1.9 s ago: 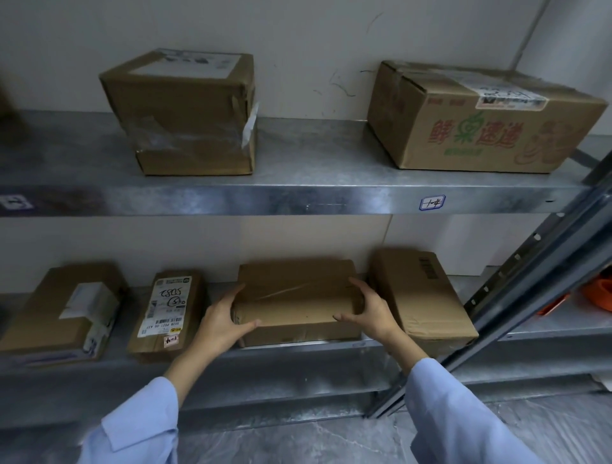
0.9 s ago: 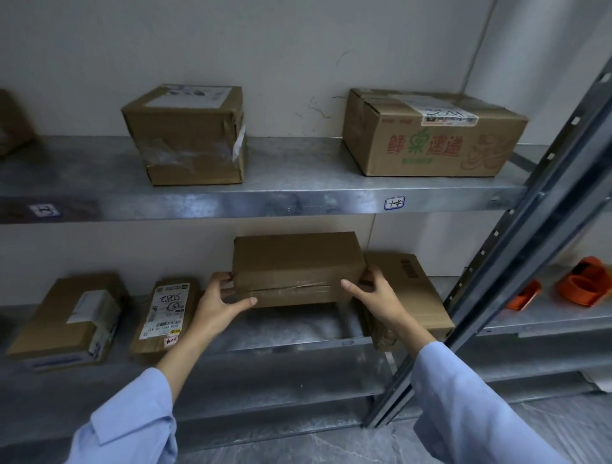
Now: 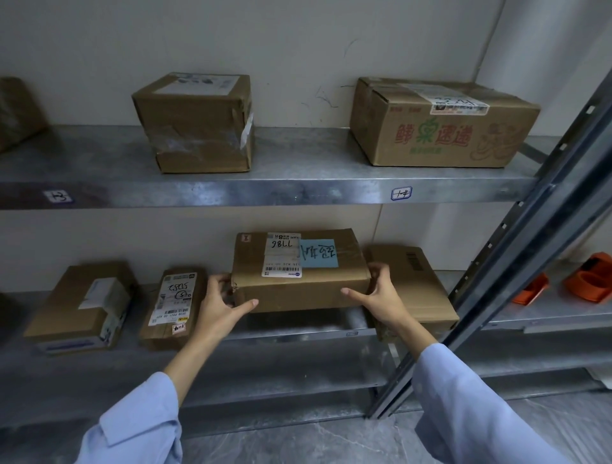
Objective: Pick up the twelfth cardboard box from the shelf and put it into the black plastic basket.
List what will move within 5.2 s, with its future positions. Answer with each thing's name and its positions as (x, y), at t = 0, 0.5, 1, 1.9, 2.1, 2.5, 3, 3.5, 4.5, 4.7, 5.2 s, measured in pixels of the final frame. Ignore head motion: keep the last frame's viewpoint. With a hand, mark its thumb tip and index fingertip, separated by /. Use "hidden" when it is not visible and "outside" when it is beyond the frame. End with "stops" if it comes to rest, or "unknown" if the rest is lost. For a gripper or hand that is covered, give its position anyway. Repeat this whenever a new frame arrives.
cardboard box with blue note and 7786 label: (300, 269) (302, 273) (300, 276) (288, 280) (288, 283) (284, 277) (280, 274) (282, 276) (282, 308) (279, 309) (270, 301)
left hand: (256, 303)/(234, 276) (246, 314)/(238, 276) (233, 309)/(222, 247) (238, 328)/(237, 278) (239, 335)/(237, 284) (244, 332)/(239, 281) (250, 334)/(240, 279) (261, 340)/(241, 286) (234, 308)/(217, 251) (232, 309)/(210, 253) (216, 310)/(191, 276)
right hand: (343, 291)/(366, 266) (340, 298)/(363, 257) (347, 297)/(362, 255) (327, 293)/(357, 240) (327, 293)/(354, 238) (324, 292)/(334, 255) (319, 294)/(320, 276) (313, 307)/(321, 276) (341, 321)/(332, 295) (337, 320)/(329, 300) (336, 318)/(342, 287)

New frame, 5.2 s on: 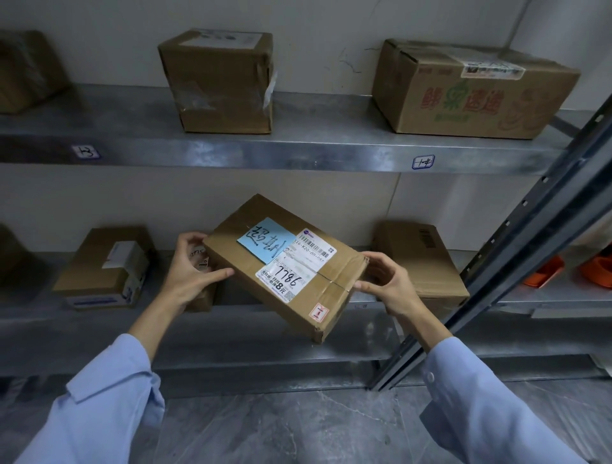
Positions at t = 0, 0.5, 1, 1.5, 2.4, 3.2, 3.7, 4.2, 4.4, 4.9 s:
cardboard box with blue note and 7786 label: (285, 267) (289, 266) (284, 292) (259, 396) hidden hidden hidden hidden hidden hidden
left hand: (233, 274)/(209, 240) (232, 296)/(211, 254) (229, 327)/(200, 275) (215, 377)/(204, 313) outside unknown
right hand: (349, 284)/(356, 257) (359, 268)/(359, 252) (356, 278)/(358, 259) (351, 385)/(383, 349) unknown

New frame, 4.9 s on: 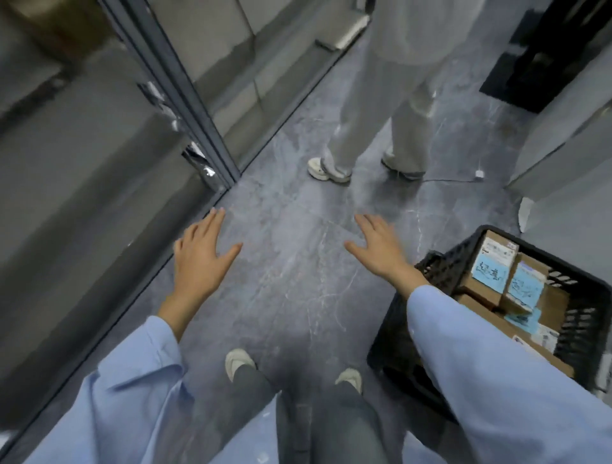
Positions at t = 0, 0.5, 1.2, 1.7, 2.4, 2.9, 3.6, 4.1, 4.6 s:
small cardboard box with printed barcode and ST lettering: (62, 24) (62, 24) (62, 24) (62, 24) (59, 15) (41, 30) (41, 39) (15, 31) (12, 32)
left hand: (239, 239)/(220, 207) outside outside outside (36, 18)/outside (28, 44)/outside (14, 39)/outside (5, 47)/outside outside
right hand: (346, 239)/(358, 211) (59, 155)/(54, 106) outside (36, 10)/outside (70, 13)/outside (48, 20)/outside (32, 18)/outside (15, 15)/outside outside

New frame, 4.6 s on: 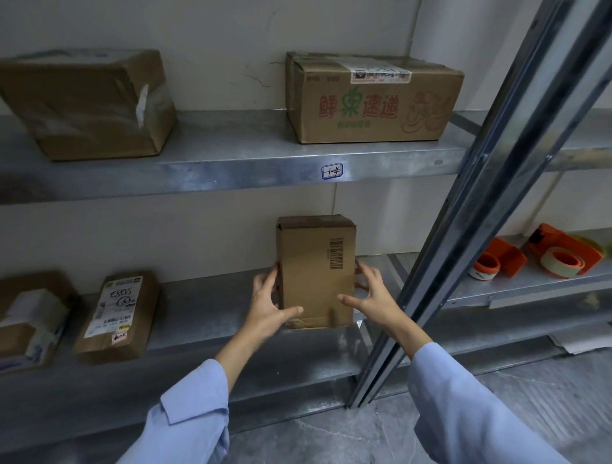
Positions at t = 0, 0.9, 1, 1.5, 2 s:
small cardboard box with printed barcode and ST lettering: (317, 272) (331, 263) (335, 273) (336, 273) (342, 276)
left hand: (303, 309)/(278, 264) (313, 300)/(290, 268) (316, 300)/(292, 270) (323, 308)/(306, 270) (329, 321)/(314, 278)
right hand: (336, 296)/(356, 258) (349, 286)/(368, 260) (352, 285)/(370, 261) (358, 308)/(370, 266) (358, 315)/(373, 272)

